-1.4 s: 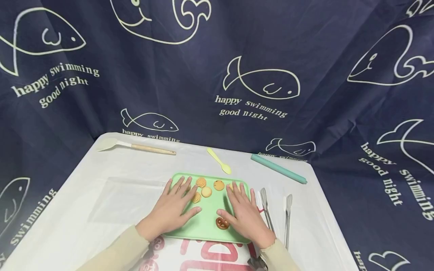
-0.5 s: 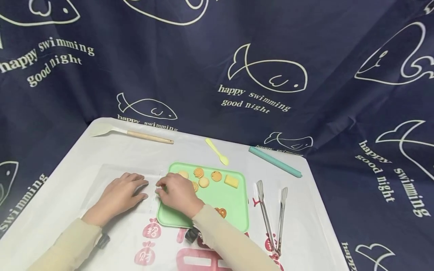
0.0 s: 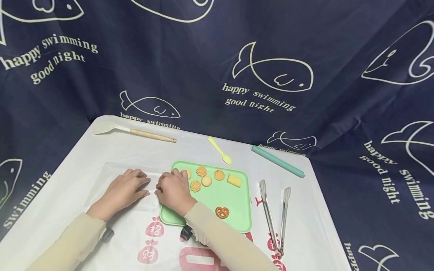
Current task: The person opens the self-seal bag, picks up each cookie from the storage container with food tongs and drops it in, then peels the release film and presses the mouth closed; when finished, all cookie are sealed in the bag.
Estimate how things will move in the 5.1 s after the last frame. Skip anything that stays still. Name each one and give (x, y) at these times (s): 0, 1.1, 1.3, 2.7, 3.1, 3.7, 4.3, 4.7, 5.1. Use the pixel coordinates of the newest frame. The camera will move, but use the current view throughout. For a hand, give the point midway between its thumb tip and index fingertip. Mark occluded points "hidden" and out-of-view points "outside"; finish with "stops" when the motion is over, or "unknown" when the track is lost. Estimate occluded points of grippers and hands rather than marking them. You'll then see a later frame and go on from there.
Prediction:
clear self-seal plastic bag: (125, 188) (128, 187) (129, 187) (137, 187) (136, 187) (137, 187) (139, 184) (137, 184) (141, 187)
metal food tongs: (277, 216) (277, 216) (277, 216) (283, 215) (266, 209) (249, 206) stops
pretzel-shaped cookie: (222, 212) (222, 212) (222, 212) (222, 212) (222, 212) (224, 201) stops
left hand: (151, 187) (148, 178) (147, 178) (151, 178) (150, 178) (151, 179) (150, 175) (151, 176) (158, 182)
right hand: (159, 190) (161, 190) (164, 186) (287, 213) (272, 208) (257, 209) stops

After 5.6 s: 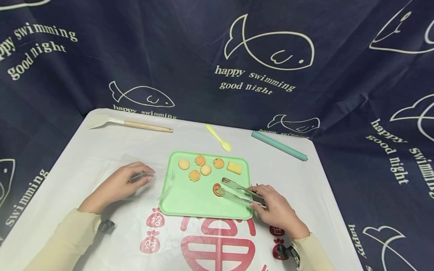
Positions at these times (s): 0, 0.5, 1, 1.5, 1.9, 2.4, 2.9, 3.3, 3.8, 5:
metal food tongs: (245, 195) (242, 200) (238, 199) (234, 199) (236, 195) (234, 193) (227, 188) (228, 192) (224, 190) (170, 184)
pretzel-shaped cookie: (219, 190) (217, 190) (214, 187) (210, 189) (211, 189) (209, 186) (204, 186) (205, 187) (200, 184) (147, 183)
right hand: (253, 198) (250, 203) (246, 204) (242, 203) (243, 198) (241, 196) (234, 191) (235, 195) (231, 195) (178, 185)

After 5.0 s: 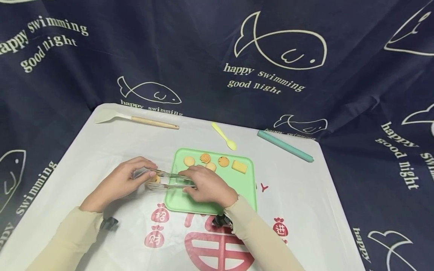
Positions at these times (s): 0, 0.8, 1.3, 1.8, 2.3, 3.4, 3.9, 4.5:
metal food tongs: (176, 181) (243, 179) (264, 177) (262, 176) (258, 177) (218, 182) (187, 182) (177, 180)
rectangular yellow cookie: (239, 166) (239, 166) (239, 166) (238, 166) (234, 169) (191, 180) (161, 184) (149, 183)
right hand: (184, 182) (250, 185) (272, 181) (270, 180) (265, 181) (228, 185) (197, 184) (187, 181)

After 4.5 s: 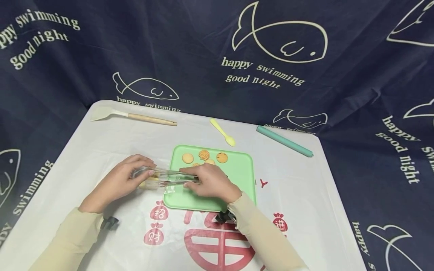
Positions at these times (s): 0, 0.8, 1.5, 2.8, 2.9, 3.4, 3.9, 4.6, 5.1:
metal food tongs: (176, 178) (242, 165) (246, 171) (227, 173) (220, 176) (190, 178) (174, 178) (209, 171) (228, 169)
round chocolate chip cookie: (222, 157) (222, 157) (222, 157) (205, 169) (197, 174) (165, 179) (154, 178) stops
right hand: (186, 179) (251, 167) (255, 175) (237, 178) (229, 180) (200, 181) (186, 180) (217, 174) (237, 172)

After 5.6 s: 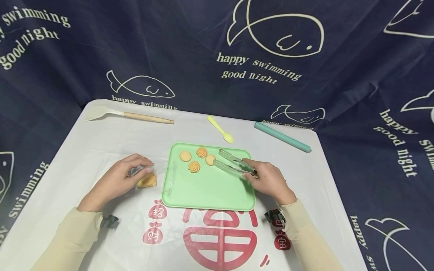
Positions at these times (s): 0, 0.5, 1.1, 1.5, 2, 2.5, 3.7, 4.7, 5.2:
metal food tongs: (236, 165) (229, 165) (228, 168) (221, 168) (194, 173) (175, 174) (217, 167) (219, 170) (215, 171)
plain round cookie: (210, 160) (209, 160) (206, 165) (198, 166) (170, 175) (156, 177) stops
right hand: (246, 168) (238, 169) (237, 172) (231, 172) (204, 175) (188, 176) (224, 169) (228, 173) (223, 174)

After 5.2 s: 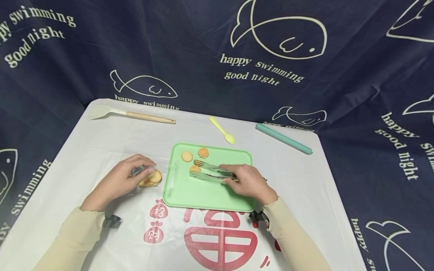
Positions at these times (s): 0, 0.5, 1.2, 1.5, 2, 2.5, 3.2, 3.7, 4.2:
metal food tongs: (217, 172) (217, 172) (217, 172) (217, 174) (217, 174) (211, 174) (185, 172) (205, 165) (222, 159)
swirled butter cookie: (195, 170) (195, 172) (194, 172) (195, 171) (195, 172) (188, 172) (162, 172) stops
right hand: (225, 174) (226, 175) (226, 175) (225, 176) (226, 176) (221, 178) (193, 175) (215, 168) (230, 162)

